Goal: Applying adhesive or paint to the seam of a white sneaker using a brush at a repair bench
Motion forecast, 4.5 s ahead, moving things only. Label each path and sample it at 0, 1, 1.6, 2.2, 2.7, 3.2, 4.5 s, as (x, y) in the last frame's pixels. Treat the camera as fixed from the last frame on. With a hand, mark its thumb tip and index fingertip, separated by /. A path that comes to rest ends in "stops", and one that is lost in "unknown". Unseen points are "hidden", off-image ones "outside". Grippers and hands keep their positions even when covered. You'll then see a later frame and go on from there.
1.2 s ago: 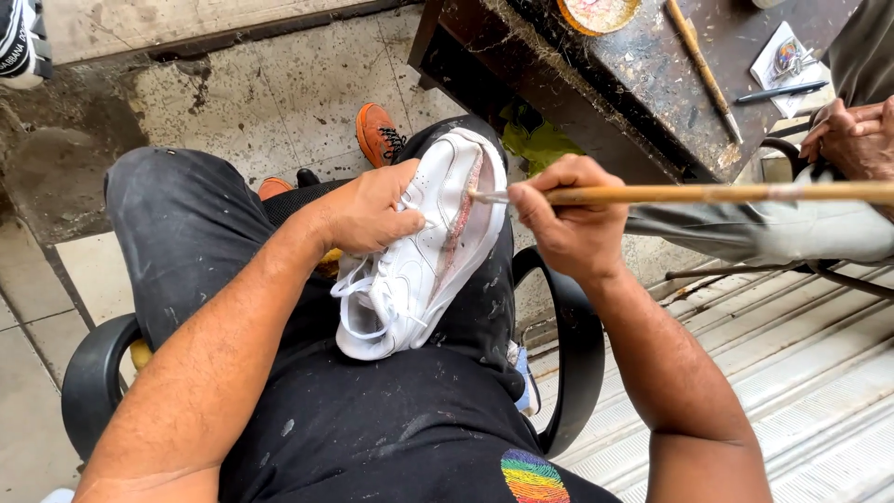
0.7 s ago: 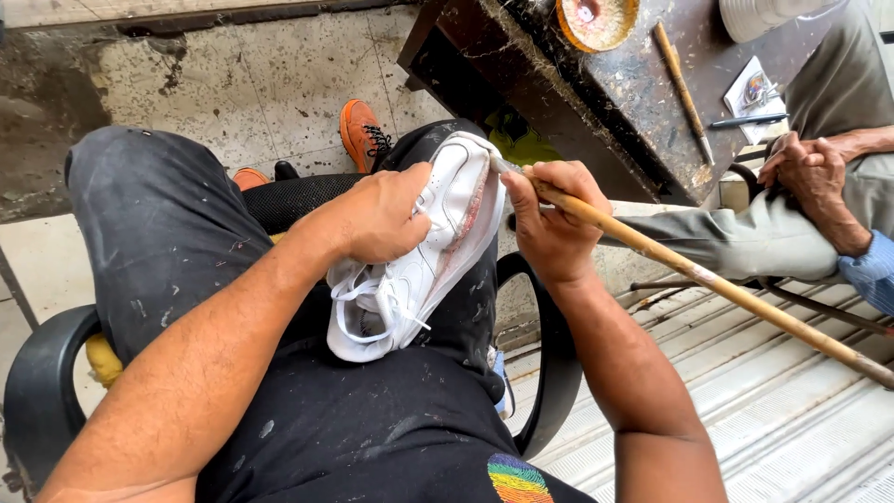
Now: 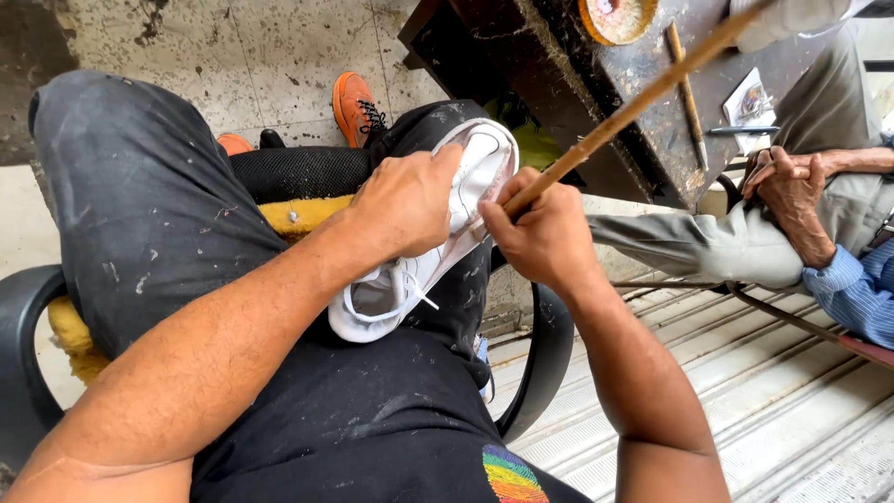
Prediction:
white sneaker: (426, 235) (425, 228) (427, 228) (429, 223) (426, 224) (425, 225) (130, 243)
long wooden-handled brush: (629, 112) (686, 261) (683, 206) (650, 221) (685, 200) (701, 223) (387, 311)
left hand: (438, 199)/(444, 177) (426, 195)/(448, 147) (431, 197)/(446, 146) (429, 194)/(449, 143) (431, 192)/(445, 140) (435, 198)/(440, 140) (29, 204)/outside
right hand: (480, 207)/(501, 214) (536, 197)/(551, 204) (528, 183)/(544, 192) (489, 225)/(506, 229) (548, 161)/(564, 170) (523, 180)/(536, 191) (431, 338)/(430, 318)

